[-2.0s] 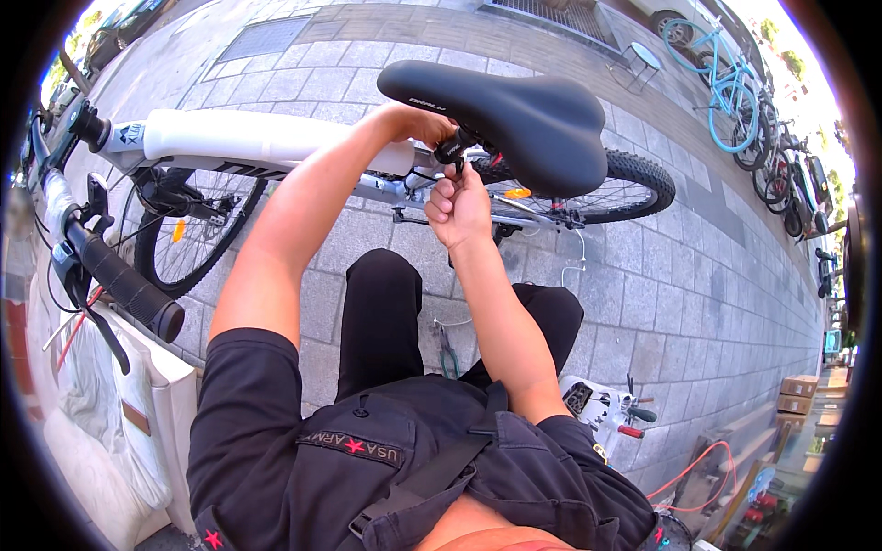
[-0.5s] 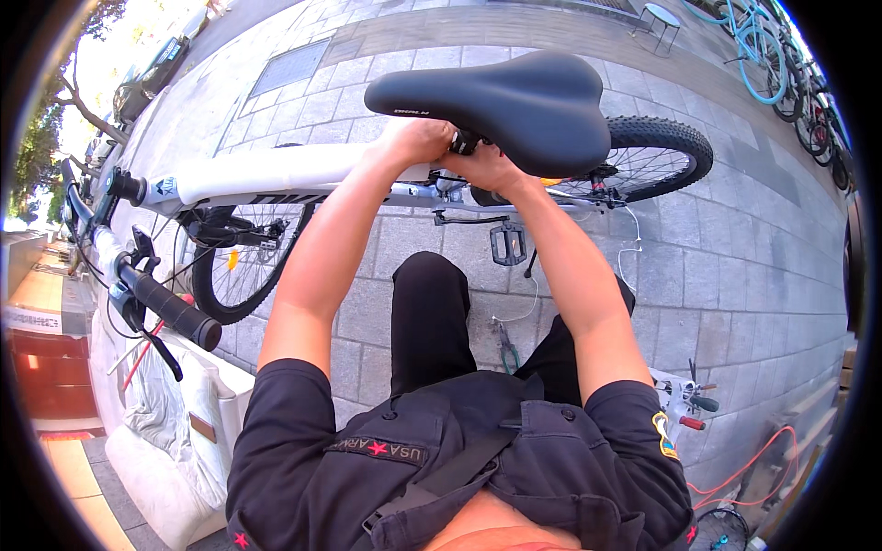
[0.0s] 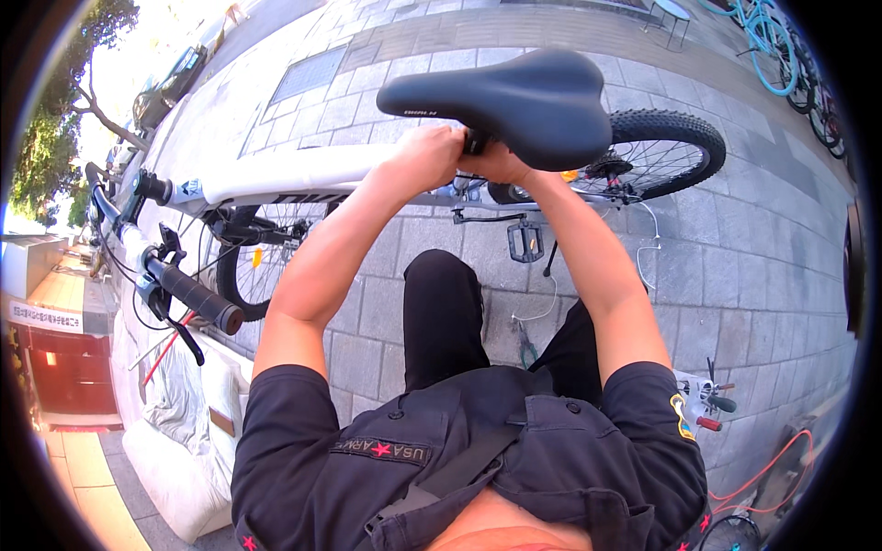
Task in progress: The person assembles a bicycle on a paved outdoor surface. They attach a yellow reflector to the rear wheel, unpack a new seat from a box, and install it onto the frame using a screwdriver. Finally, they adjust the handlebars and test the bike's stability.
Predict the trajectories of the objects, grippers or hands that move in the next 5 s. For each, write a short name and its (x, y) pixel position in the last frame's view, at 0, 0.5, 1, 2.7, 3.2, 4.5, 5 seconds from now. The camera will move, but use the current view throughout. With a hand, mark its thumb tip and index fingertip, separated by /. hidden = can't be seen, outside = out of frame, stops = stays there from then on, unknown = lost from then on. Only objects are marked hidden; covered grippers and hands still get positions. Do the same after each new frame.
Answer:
white mountain bicycle: (331, 171) (331, 170) (325, 174) (339, 161) (375, 171) (329, 174) (332, 165)
black bicycle saddle: (517, 106) (517, 106) (517, 106) (517, 106) (517, 106) (523, 94) (518, 88)
left hand: (449, 152)/(453, 147) (469, 138)/(471, 134) (470, 153)/(475, 149) (472, 130)/(472, 133) (476, 214)/(478, 196) (458, 152)/(451, 149) (457, 132)/(466, 125)
right hand: (456, 159)/(460, 126) (483, 158)/(482, 165) (494, 156)/(477, 171) (468, 149)/(473, 138) (534, 268)/(536, 262) (458, 112)/(451, 78) (434, 106)/(441, 77)

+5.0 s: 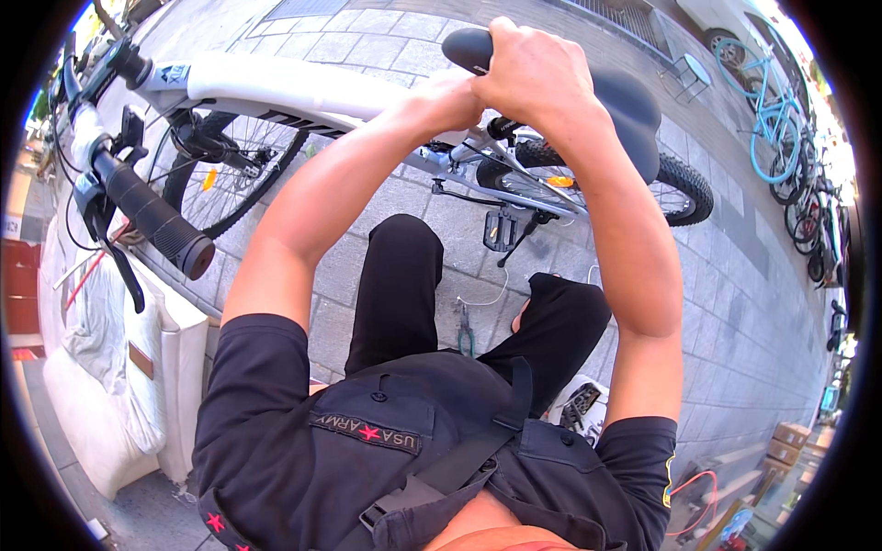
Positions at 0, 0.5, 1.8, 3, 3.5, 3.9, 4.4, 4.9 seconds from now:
white mountain bicycle: (331, 96) (330, 98) (350, 104) (364, 104) stops
left hand: (476, 106)/(485, 102) (519, 111)/(537, 77) (490, 147)/(500, 111) (500, 248)/(496, 240) (376, 542)/(430, 541) (403, 548)/(438, 529) outside/(406, 526) (236, 534)/(237, 524)
right hand: (489, 74)/(504, 49) (503, 82)/(518, 57) (487, 93)/(489, 64) (526, 269)/(531, 254) (508, 482)/(499, 478) (527, 443)/(519, 442) (532, 434)/(522, 433) (508, 506)/(495, 504)

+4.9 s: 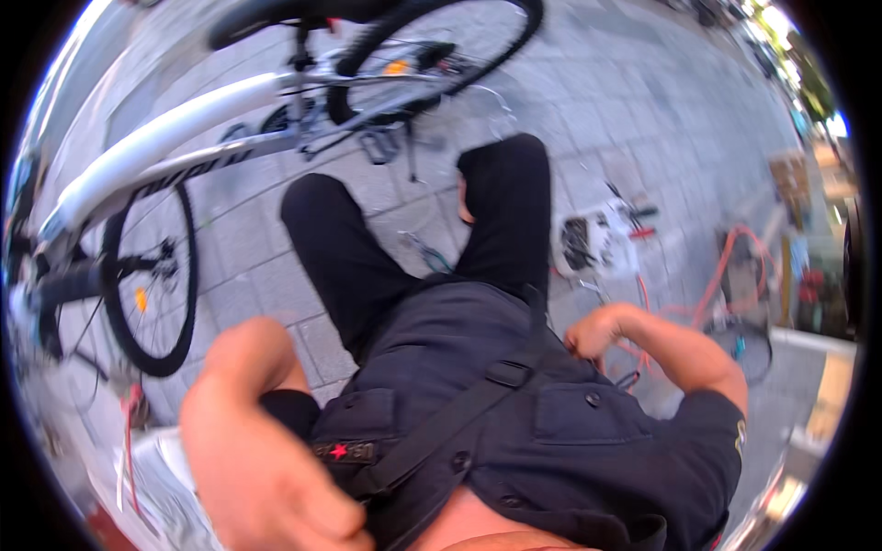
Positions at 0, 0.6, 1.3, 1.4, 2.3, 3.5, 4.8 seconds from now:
white mountain bicycle: (200, 124) (200, 124) (200, 124) (200, 124) (200, 124) (200, 133) (143, 122)
silver hex key: hidden hidden hidden (486, 269) (504, 113) outside hidden
left hand: (297, 550)/(296, 539) (392, 417)/(406, 447) (594, 335)/(584, 367) (602, 327)/(592, 359) (510, 184)/(530, 201) (133, 227)/(150, 244) unknown
right hand: (576, 372)/(564, 379) (517, 384)/(511, 384) (497, 265)/(496, 270) (492, 266)/(494, 272) (508, 126)/(500, 114) outside unknown

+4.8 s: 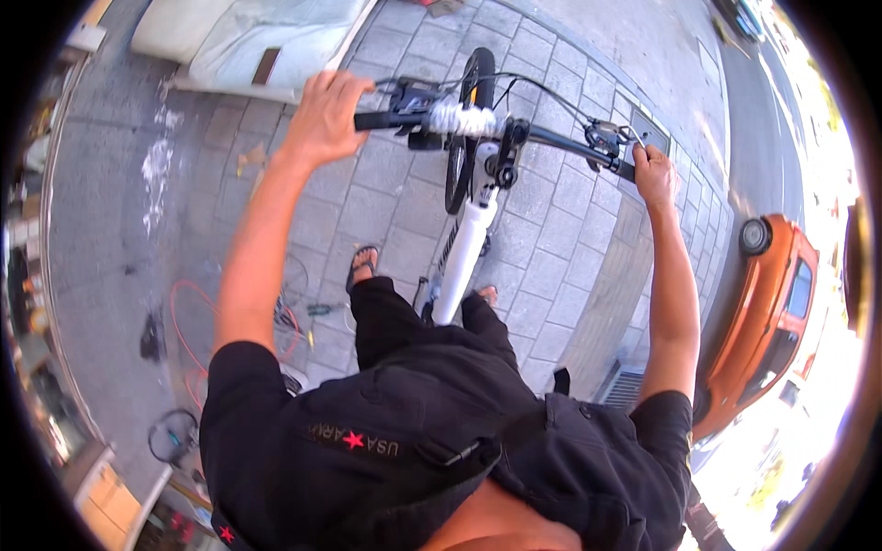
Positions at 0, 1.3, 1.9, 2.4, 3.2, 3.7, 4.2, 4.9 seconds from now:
white mountain bicycle: (466, 251) (461, 296) (461, 296) (467, 286) (474, 240) (473, 239) (471, 249) (470, 252)
silver hex key: (638, 142) (641, 192) (644, 178) (647, 170) (640, 130) (637, 126) (638, 137) (639, 141)
left hand: (360, 122)/(372, 85) (368, 159)/(364, 140) (359, 172)/(357, 145) (374, 161)/(384, 113) (385, 113)/(393, 67) (383, 110)/(387, 73) (374, 125)/(368, 100) (372, 123)/(370, 101)
right hand: (635, 150)/(640, 165) (636, 193)/(635, 202) (636, 182)/(636, 188) (641, 175)/(637, 176) (638, 133)/(634, 138) (634, 129)/(631, 136) (634, 141)/(632, 147) (635, 144)/(633, 150)

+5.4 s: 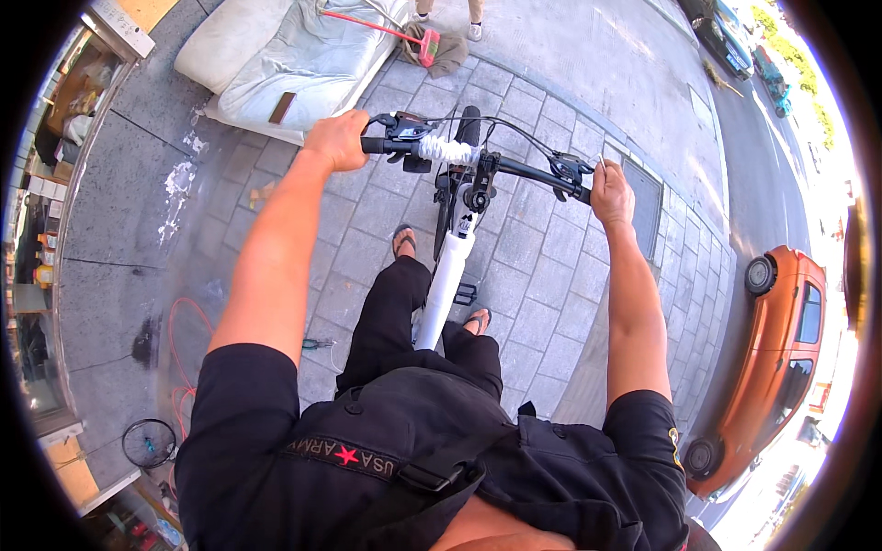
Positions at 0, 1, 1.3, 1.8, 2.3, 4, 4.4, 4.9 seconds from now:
white mountain bicycle: (446, 278) (434, 278) (431, 278) (433, 273) (458, 242) (483, 107) (478, 127) (476, 133)
silver hex key: (602, 164) (593, 162) (592, 161) (597, 175) (602, 148) (601, 50) (519, 79) (503, 87)
left hand: (359, 151)/(358, 132) (350, 141)/(348, 126) (346, 147)/(343, 128) (357, 140)/(374, 101) (378, 117)/(394, 80) (417, 24)/(414, 14) stops
right hand: (598, 168)/(598, 174) (589, 166)/(591, 175) (586, 165)/(589, 172) (591, 176)/(593, 184) (599, 149)/(600, 158) (596, 46)/(597, 52) (520, 85)/(517, 85) (503, 90)/(496, 92)

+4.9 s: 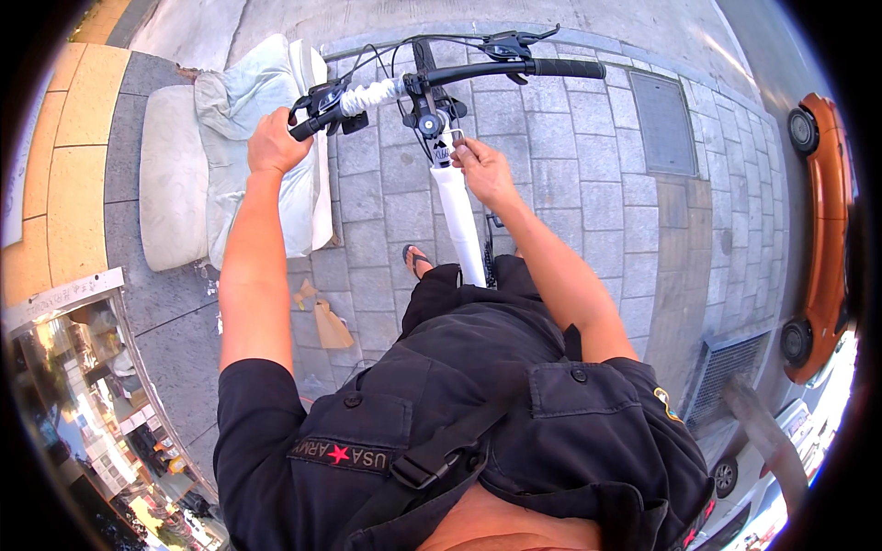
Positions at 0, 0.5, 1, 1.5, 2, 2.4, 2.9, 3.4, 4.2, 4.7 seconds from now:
white mountain bicycle: (459, 218) (457, 214) (456, 216) (454, 215) (437, 219) (438, 222) (456, 217) (455, 219) (457, 218) (448, 213)
silver hex key: (459, 138) (455, 137) (457, 137) (458, 141) (488, 180) (490, 171) (463, 142) (451, 139) (451, 136) (456, 143)
right hand: (461, 148)/(454, 146) (460, 147)/(456, 142) (462, 143)/(458, 138) (462, 137)/(460, 146) (475, 124)/(481, 153) (471, 127)/(465, 143) (465, 139)/(468, 145) (454, 143)/(454, 138) (458, 141)/(458, 133) (464, 132)/(460, 150)

